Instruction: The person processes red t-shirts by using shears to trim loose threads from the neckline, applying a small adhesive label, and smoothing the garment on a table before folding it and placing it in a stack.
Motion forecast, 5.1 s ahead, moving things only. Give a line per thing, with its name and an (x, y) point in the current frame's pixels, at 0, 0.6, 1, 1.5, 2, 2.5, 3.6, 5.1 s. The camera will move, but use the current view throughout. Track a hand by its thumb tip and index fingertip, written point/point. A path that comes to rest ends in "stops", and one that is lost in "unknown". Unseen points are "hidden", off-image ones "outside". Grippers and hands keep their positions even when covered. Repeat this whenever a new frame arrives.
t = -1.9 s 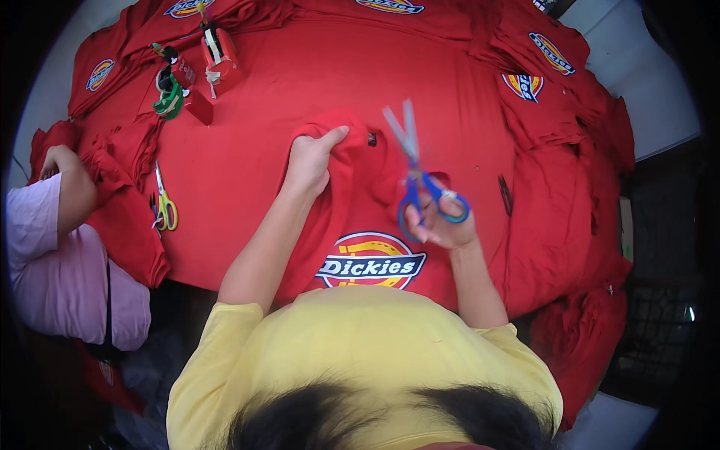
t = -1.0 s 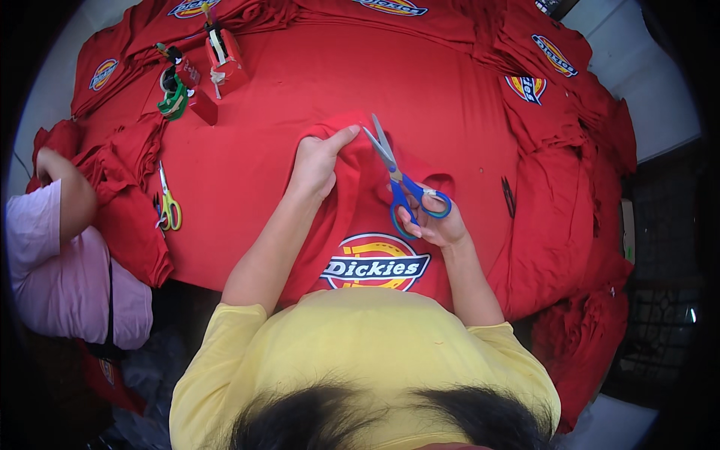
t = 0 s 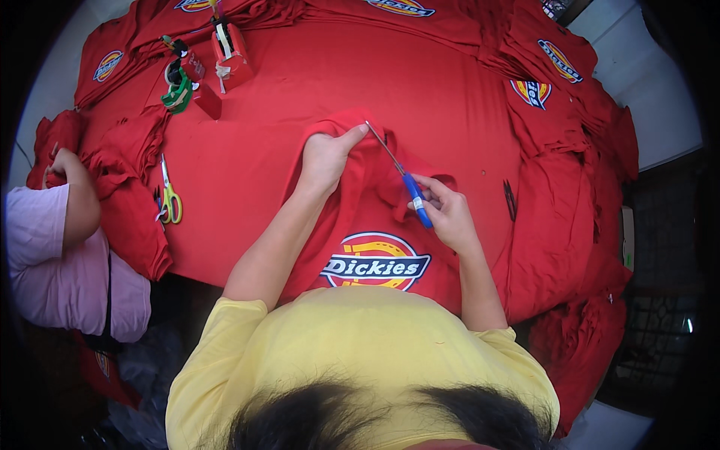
blue-handled scissors: (405, 177) (411, 173) (414, 170) (409, 173) (409, 173) (406, 170) (434, 152) (477, 137)
left hand: (363, 125)/(364, 130) (361, 124)/(363, 131) (364, 124)/(359, 140) (363, 124)/(360, 141) (366, 125)/(363, 134) (369, 132)/(365, 138) (325, 102)/(339, 105) (380, 161)/(381, 163)
right hand: (416, 202)/(413, 176) (424, 200)/(424, 169) (433, 198)/(430, 166) (422, 200)/(415, 173) (421, 198)/(413, 178) (410, 195)/(408, 174) (441, 173)/(432, 159) (511, 190)/(514, 187)

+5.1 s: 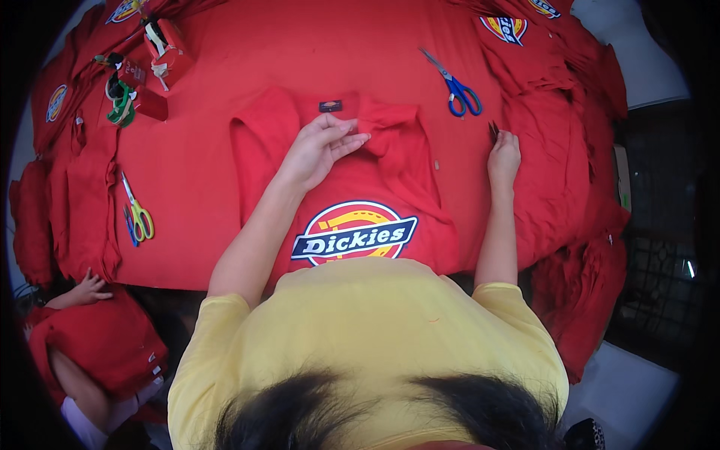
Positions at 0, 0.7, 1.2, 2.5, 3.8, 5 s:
small black thread snips: (494, 134) (379, 123) (379, 124) (391, 115) (387, 109) (406, 87)
left hand: (343, 123)/(344, 125) (351, 123)/(349, 124) (356, 123)/(354, 123) (353, 115)/(347, 112) (363, 110)/(347, 99) (226, 91)/(221, 93)
right hand: (495, 133)/(498, 129) (382, 131)/(385, 116) (384, 132)/(388, 117) (377, 114)/(380, 101) (391, 116)/(391, 99) (396, 95)/(404, 86)

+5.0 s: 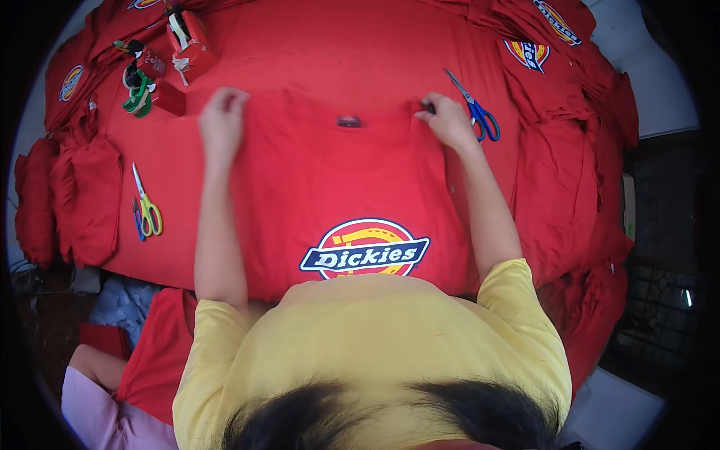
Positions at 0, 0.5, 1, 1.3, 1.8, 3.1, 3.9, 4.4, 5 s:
small black thread snips: (429, 107) (444, 99) (453, 83) (447, 79) (438, 64) stops
red Dickies sleeveless shirt: (360, 228) (361, 231) (361, 228) (362, 226) (362, 228) (365, 233) (351, 254) (350, 247) (357, 243)
left hand: (247, 95)/(241, 96) (272, 109)/(258, 102) (261, 94)/(255, 96) (269, 89)/(255, 95) (257, 136)/(240, 149) (313, 149)/(333, 141) (390, 268)/(383, 204) (378, 255)/(380, 203) (341, 134)/(353, 141)
right hand: (417, 114)/(425, 104) (431, 104)/(437, 99) (446, 93)/(444, 94) (436, 86)/(439, 78) (436, 138)/(449, 140) (425, 158)/(409, 141) (397, 277)/(362, 217) (409, 264)/(378, 197) (399, 192)/(398, 189)

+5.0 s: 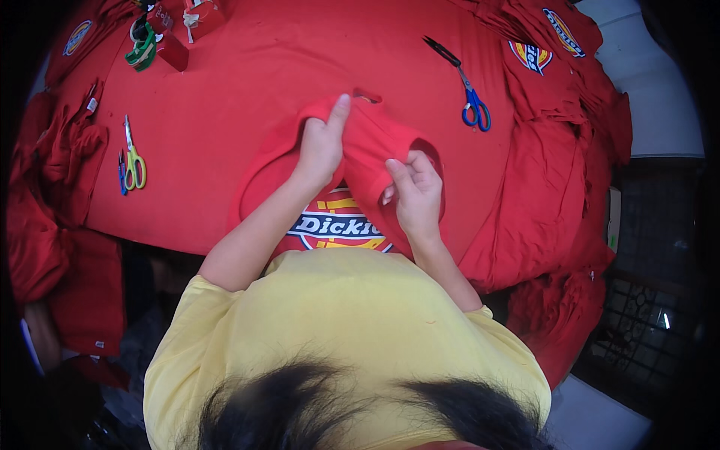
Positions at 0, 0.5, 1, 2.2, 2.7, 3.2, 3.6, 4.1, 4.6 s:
red Dickies sleeveless shirt: (343, 208) (339, 206) (348, 201) (344, 226) (348, 232) (342, 229) (348, 231) (356, 216) (362, 218)
left hand: (340, 99)/(351, 108) (357, 105)/(364, 106) (276, 13)/(318, 42) (272, 254)/(266, 240) (262, 243)/(264, 221) (251, 221)/(245, 222) (304, 227)/(308, 205) (318, 200)/(322, 169) (378, 229)/(375, 221)
right hand: (391, 160)/(390, 159) (394, 142)/(377, 146) (488, 63)/(434, 50) (410, 134)/(393, 121) (286, 235)/(289, 230) (407, 187)/(425, 175) (433, 145)/(446, 144) (403, 185)/(385, 172) (429, 218)/(431, 211)

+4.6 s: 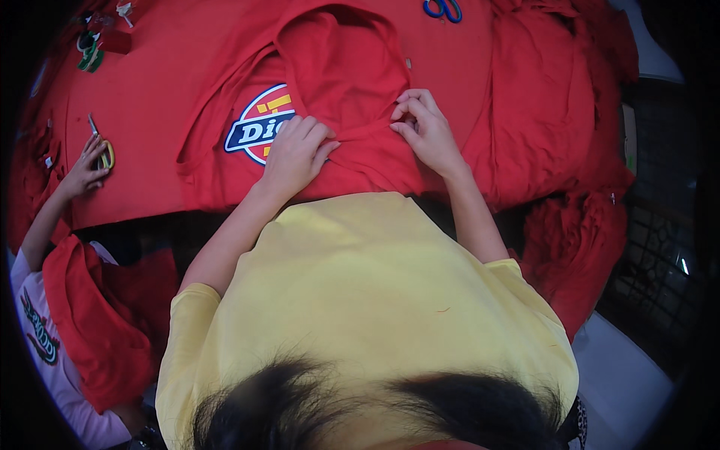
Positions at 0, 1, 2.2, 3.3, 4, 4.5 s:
red Dickies sleeveless shirt: (315, 135) (300, 126) outside (262, 15) (242, 100) (305, 41)
left hand: (336, 144)/(329, 135) (191, 179)/(180, 175) (178, 132)/(167, 106) (151, 165)/(146, 139) (75, 255)/(78, 223) (222, 104)/(208, 61)
right hand: (398, 123)/(398, 114) (466, 75)/(463, 87) (439, 3)/outside (457, 114)/(452, 94) (559, 194)/(552, 186) (374, 58)/(391, 24)

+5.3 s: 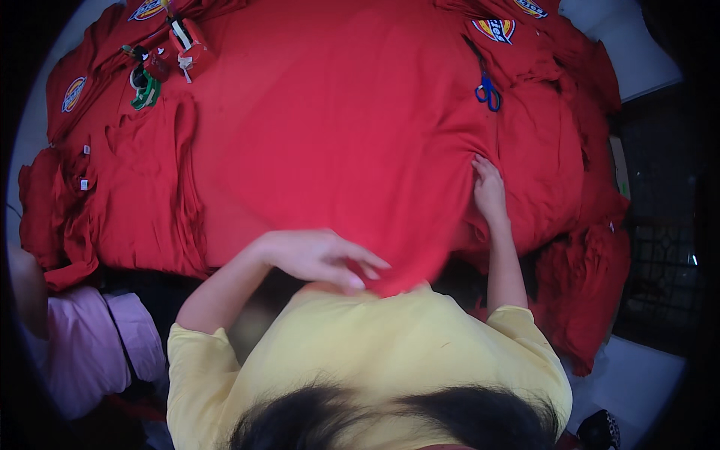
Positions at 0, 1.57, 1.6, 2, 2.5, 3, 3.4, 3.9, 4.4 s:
red Dickies sleeveless shirt: (360, 152) outside (369, 28) (360, 127) (364, 162) (360, 161) (353, 148) (354, 137) (345, 140)
left hand: (362, 285)/(377, 278) (107, 126)/(124, 95) (129, 150)/(147, 125) (358, 170)/(361, 144) (367, 245)/(358, 202) (350, 189)/(347, 160) (354, 124)/(356, 100) (355, 100)/(345, 70) (277, 177)/(249, 151)
right hand: (476, 175)/(471, 162) (589, 113)/(579, 99) (567, 136)/(556, 125) (386, 169)/(377, 149) (404, 220)/(398, 199) (394, 187)/(385, 163) (383, 123)/(377, 103) (366, 103)/(375, 76) (366, 39)/(351, 30)

